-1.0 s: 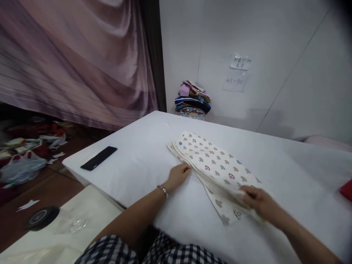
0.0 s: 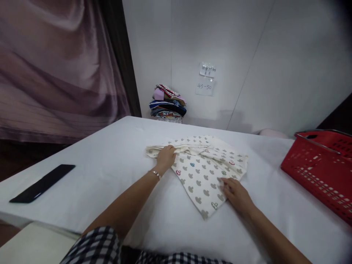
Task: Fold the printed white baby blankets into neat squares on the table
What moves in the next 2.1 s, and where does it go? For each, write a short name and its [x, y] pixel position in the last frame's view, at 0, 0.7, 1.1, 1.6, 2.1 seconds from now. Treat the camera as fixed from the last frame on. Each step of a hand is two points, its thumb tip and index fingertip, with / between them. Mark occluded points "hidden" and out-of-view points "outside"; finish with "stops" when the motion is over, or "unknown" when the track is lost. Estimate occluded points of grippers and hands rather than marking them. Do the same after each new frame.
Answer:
white mushroom-print baby blanket: [202, 167] [197, 167] [197, 174] [202, 178] [192, 181]
left hand: [176, 154]/[177, 152] [174, 124]/[173, 125] [184, 142]/[183, 144] [191, 166]/[192, 168] [177, 172]/[178, 163]
right hand: [224, 186]/[221, 179] [216, 197]/[217, 201] [234, 161]/[231, 161] [230, 177]/[226, 180] [217, 226]/[210, 218]

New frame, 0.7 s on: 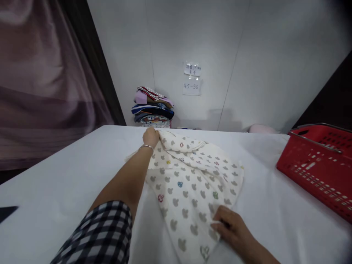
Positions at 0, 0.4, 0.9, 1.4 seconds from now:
white mushroom-print baby blanket: [188, 183] [188, 192] [193, 208] [177, 220]
left hand: [158, 133]/[157, 133] [171, 154]/[170, 155] [178, 192]/[180, 191] [156, 209]/[159, 191]
right hand: [213, 225]/[215, 228] [230, 170]/[227, 170] [228, 206]/[224, 208] outside

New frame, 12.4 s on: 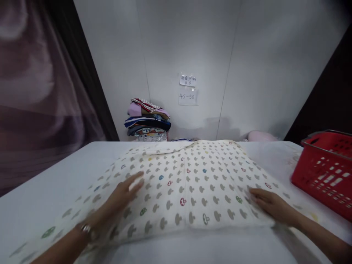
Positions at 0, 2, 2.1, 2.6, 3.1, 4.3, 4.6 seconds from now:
white mushroom-print baby blanket: [184, 187] [171, 220] [172, 226] [173, 247] outside outside outside
left hand: [141, 183]/[143, 173] outside [214, 251]/[213, 238] [210, 263]/[207, 244] outside/[207, 251] outside outside
right hand: [253, 198]/[248, 192] [263, 170]/[258, 172] [256, 186]/[251, 188] [268, 184]/[265, 182] unknown

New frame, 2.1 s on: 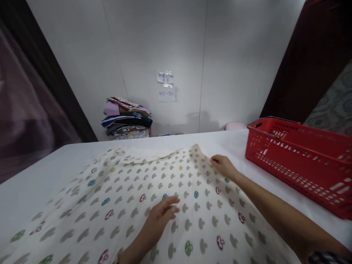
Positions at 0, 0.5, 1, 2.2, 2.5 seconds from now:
white mushroom-print baby blanket: [149, 202] [149, 215] [145, 220] [155, 222] [155, 221]
left hand: [175, 206]/[178, 201] [173, 215]/[174, 207] [174, 219]/[172, 210] [183, 233]/[186, 216] [184, 236]/[187, 217]
right hand: [213, 162]/[211, 165] [225, 161]/[225, 161] unknown

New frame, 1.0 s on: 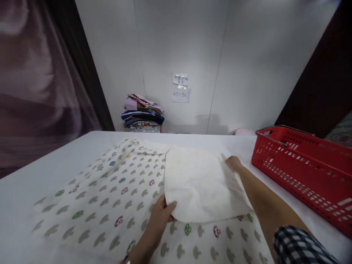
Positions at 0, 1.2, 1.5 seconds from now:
white mushroom-print baby blanket: [154, 198] [163, 199] [162, 198]
left hand: [178, 201]/[176, 196] [185, 211]/[188, 200] [186, 214]/[189, 201]

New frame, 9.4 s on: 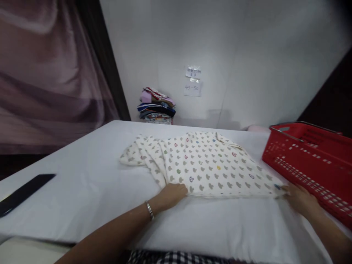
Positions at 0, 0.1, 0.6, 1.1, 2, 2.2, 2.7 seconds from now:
white mushroom-print baby blanket: [203, 166] [203, 168] [205, 168] [199, 166] [196, 168] [196, 168] [199, 169]
left hand: [185, 195]/[182, 197] [186, 195]/[183, 196] [177, 192]/[176, 190] [159, 173]/[157, 172] [152, 164]/[150, 165] [149, 166]/[150, 167] [147, 163]/[148, 156]
right hand: [284, 191]/[279, 187] [263, 189]/[257, 179] [186, 193]/[183, 194] [185, 196]/[187, 200] [185, 202]/[184, 201] stops

